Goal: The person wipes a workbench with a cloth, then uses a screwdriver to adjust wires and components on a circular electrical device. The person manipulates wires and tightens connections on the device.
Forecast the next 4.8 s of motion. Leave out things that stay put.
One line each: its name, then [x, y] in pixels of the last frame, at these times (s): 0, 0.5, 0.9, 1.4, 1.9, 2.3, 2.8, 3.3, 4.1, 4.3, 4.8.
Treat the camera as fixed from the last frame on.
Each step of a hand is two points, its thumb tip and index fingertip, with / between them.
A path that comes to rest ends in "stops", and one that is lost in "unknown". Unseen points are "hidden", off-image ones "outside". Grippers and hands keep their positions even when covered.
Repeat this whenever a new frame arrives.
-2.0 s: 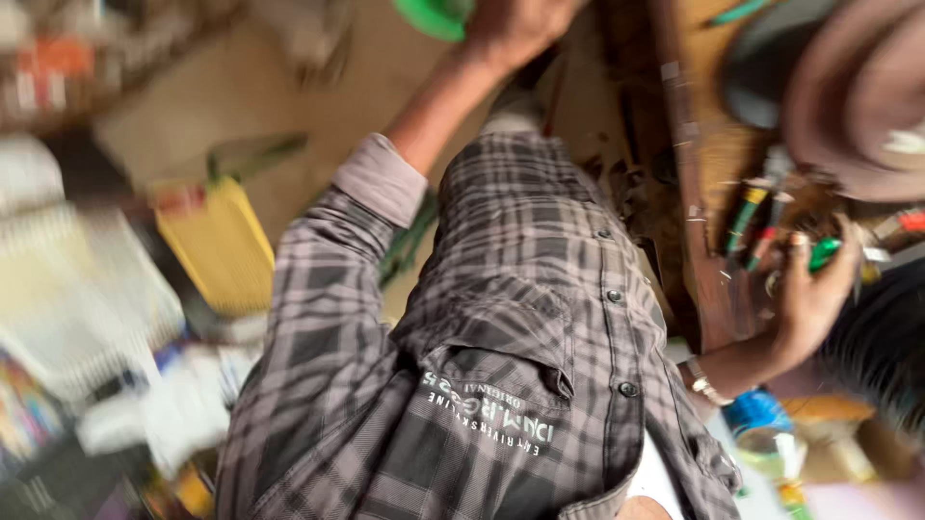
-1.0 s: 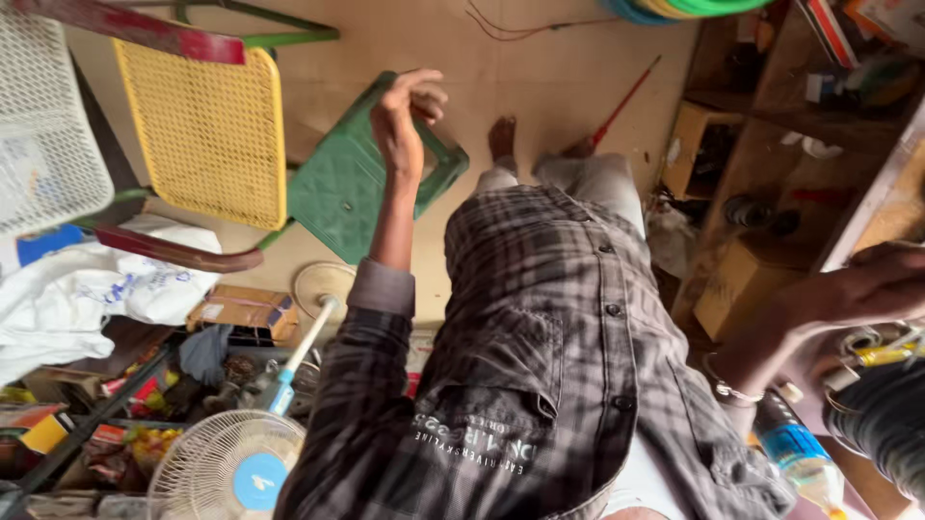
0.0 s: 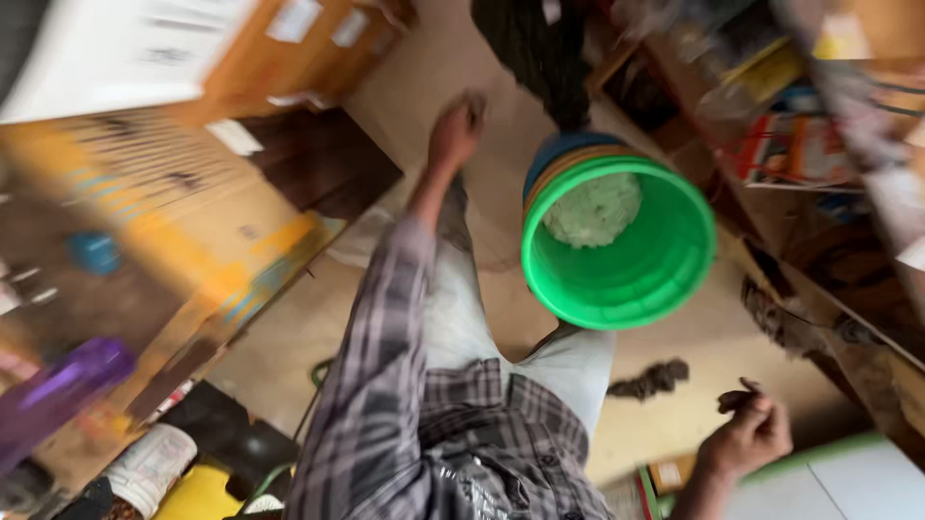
green patterned cloth: [535, 51] [535, 51] [505, 50] [434, 318] [480, 466] outside outside outside outside outside outside
left hand: [479, 109]/[478, 98] [544, 71]/[546, 57] [541, 93]/[535, 78] [548, 344]/[546, 319] [515, 322]/[522, 302] [656, 438]/[650, 421] [721, 409]/[722, 396] [787, 488]/[803, 473] [787, 481]/[841, 479] outside/[867, 510] [867, 517]/[911, 496]
right hand: [757, 385]/[733, 375] [612, 340]/[610, 341] [622, 354]/[624, 354] [570, 302]/[562, 257] [518, 405]/[516, 382] [660, 400]/[646, 391] [706, 475]/[708, 447] [789, 439]/[764, 410] [795, 480]/[824, 456] [826, 453]/[833, 434] outside

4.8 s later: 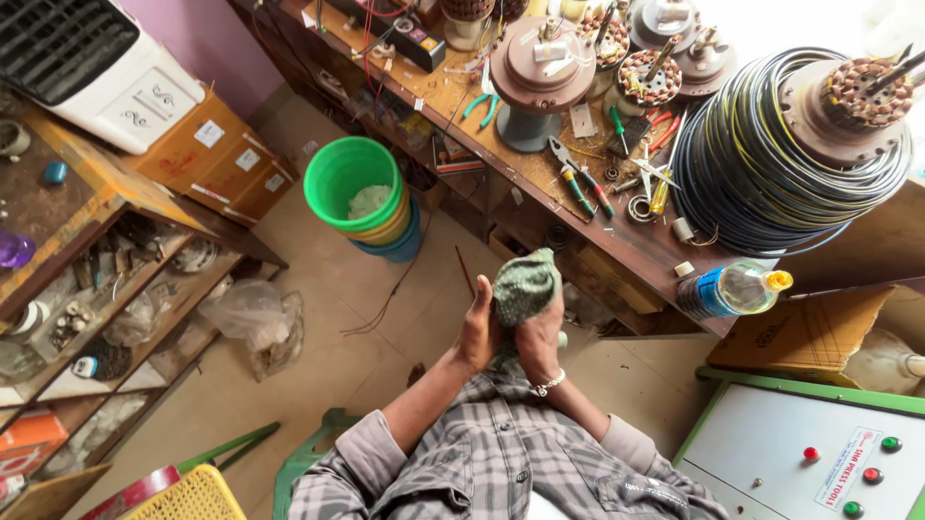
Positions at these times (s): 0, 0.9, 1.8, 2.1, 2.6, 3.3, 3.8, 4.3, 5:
green patterned cloth: [523, 292] [575, 287] [614, 311] [604, 310] [440, 307] [335, 287] [382, 300] [386, 351] [437, 385]
long red screwdriver: [465, 272] [465, 272] [465, 272] [465, 272] [465, 272] [465, 272] [465, 272] [465, 272] [421, 290]
left hand: [482, 275]/[532, 275] [549, 310]/[560, 279] [593, 338]/[585, 273] [588, 278]/[591, 262] [401, 246]/[412, 244] [292, 265]/[304, 264] [353, 333]/[332, 314] [398, 403]/[387, 398] [457, 397]/[455, 389]
right hand: [512, 289]/[537, 259] [568, 272]/[564, 260] [607, 280]/[595, 268] [615, 307]/[580, 275] [517, 355]/[522, 333] [543, 285]/[537, 287] [507, 308]/[504, 306] [496, 334]/[496, 340] [471, 325]/[476, 309]

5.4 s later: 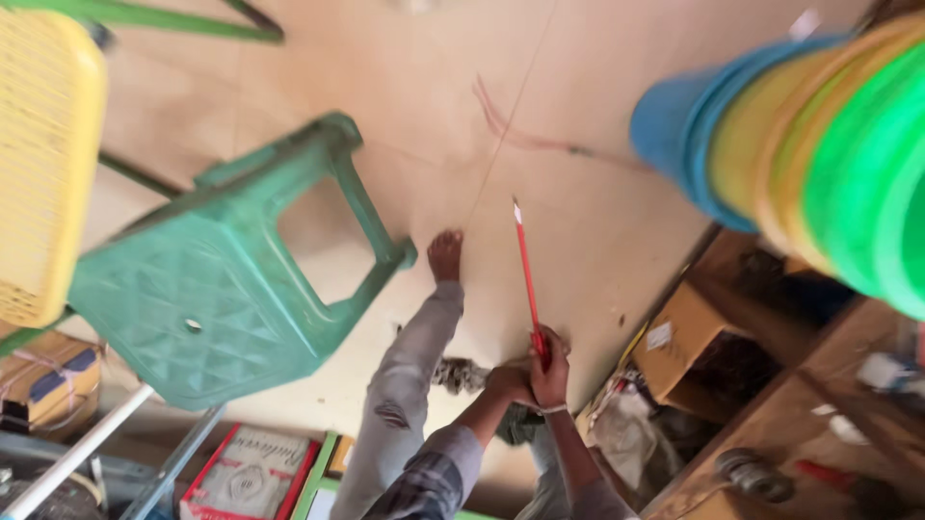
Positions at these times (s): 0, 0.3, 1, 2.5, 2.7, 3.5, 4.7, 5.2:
green patterned cloth: [520, 419] [496, 430] [548, 161] outside stops
long red screwdriver: [529, 282] [612, 57] hidden hidden hidden hidden hidden hidden
left hand: [545, 407]/[536, 380] [495, 452]/[490, 428] [585, 223]/[549, 180] outside outside outside outside outside
right hand: [537, 327]/[549, 309] [602, 118]/[646, 82] outside/[705, 497] outside outside outside outside outside

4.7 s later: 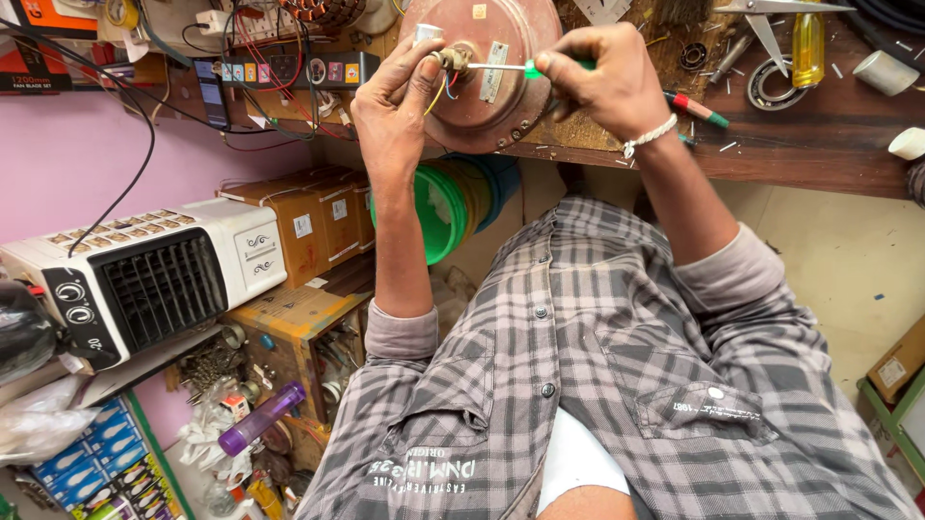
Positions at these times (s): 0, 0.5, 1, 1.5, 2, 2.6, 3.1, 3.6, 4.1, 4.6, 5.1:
green-handled screwdriver: [532, 68] [521, 69] [570, 95] [526, 137] [647, 152] [540, 145] [564, 143] [558, 142] [555, 105] [549, 144] [547, 128]
round pinkish-brown fan motor: [480, 69] [474, 76] [471, 76] [427, 107] stops
white capacitor with wires: [428, 38] [426, 38] [433, 48] [445, 56] [462, 52] [465, 70] [444, 78] [453, 87] [452, 81] [427, 79] [428, 82]
left hand: [435, 61]/[433, 42] [431, 63]/[430, 41] [475, 113]/[457, 74] [409, 101]/[403, 88] [435, 115]/[426, 103] [472, 136]/[423, 100] [464, 157]/[455, 149] [503, 165]/[496, 153] [479, 139]/[456, 111] [476, 106]/[470, 93] [486, 104]/[477, 78]
right hand: [544, 58]/[541, 71] [517, 74]/[519, 38] [530, 98]/[532, 87] [493, 130]/[483, 123] [607, 140]/[604, 135] [505, 152]/[503, 147] [514, 141]/[536, 129] [539, 151]/[546, 146] [518, 100]/[515, 101] [512, 103]/[511, 95] [510, 94]/[508, 87]

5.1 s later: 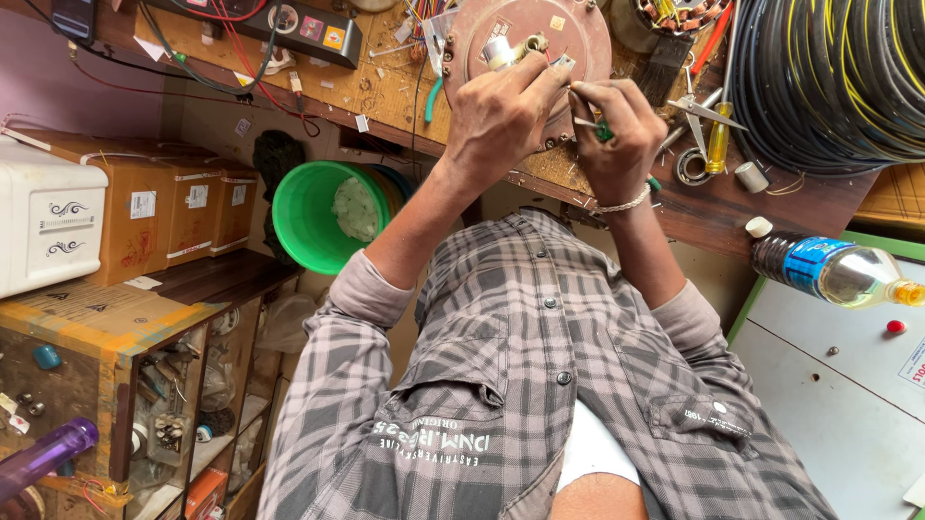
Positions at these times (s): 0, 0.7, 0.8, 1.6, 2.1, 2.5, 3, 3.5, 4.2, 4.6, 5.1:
green-handled screwdriver: [600, 130] [603, 128] [603, 127] [598, 126] [605, 128] [589, 143] [610, 129] [616, 126] [614, 128] [621, 113] [623, 113]
left hand: [555, 91]/[562, 63] [554, 92]/[565, 67] [554, 95]/[561, 74] [556, 106]/[568, 83] [558, 95]/[557, 84] [565, 103]/[564, 89] [567, 96]/[564, 81] [571, 102]/[573, 79] [561, 98]/[575, 76] [567, 97]/[570, 74] [584, 83]/[581, 71]
right hand: [574, 91]/[581, 83] [578, 88]/[585, 77] [578, 88]/[587, 79] [577, 95]/[573, 103] [558, 100]/[571, 89] [585, 96]/[572, 103] [570, 97]/[580, 90] [584, 110]/[590, 90] [571, 103]/[594, 85] [587, 100]/[580, 104] [605, 65]/[588, 84]

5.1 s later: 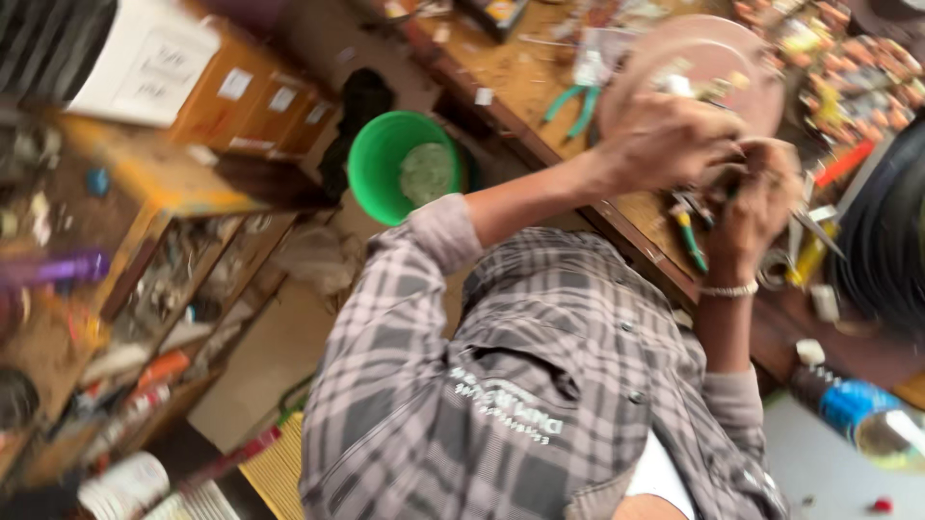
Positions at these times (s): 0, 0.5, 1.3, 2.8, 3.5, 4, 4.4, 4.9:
green-handled screwdriver: [760, 194] [760, 196] [755, 203] [743, 191] [720, 240] [759, 161] [737, 150] [734, 163]
round pinkish-brown fan motor: [691, 90] [691, 90] [691, 90] [691, 90] [696, 114] [672, 125] [692, 121] [680, 112]
white capacitor with wires: [672, 84] [671, 105] [678, 106] [695, 109] hidden hidden hidden [699, 121]
right hand: [769, 143]/[737, 154] [752, 145]/[754, 147] [739, 160]/[735, 153] [734, 145]/[743, 143] [727, 238]/[723, 225] [745, 162]/[761, 154] [727, 154]/[735, 147] [701, 141]/[731, 139]

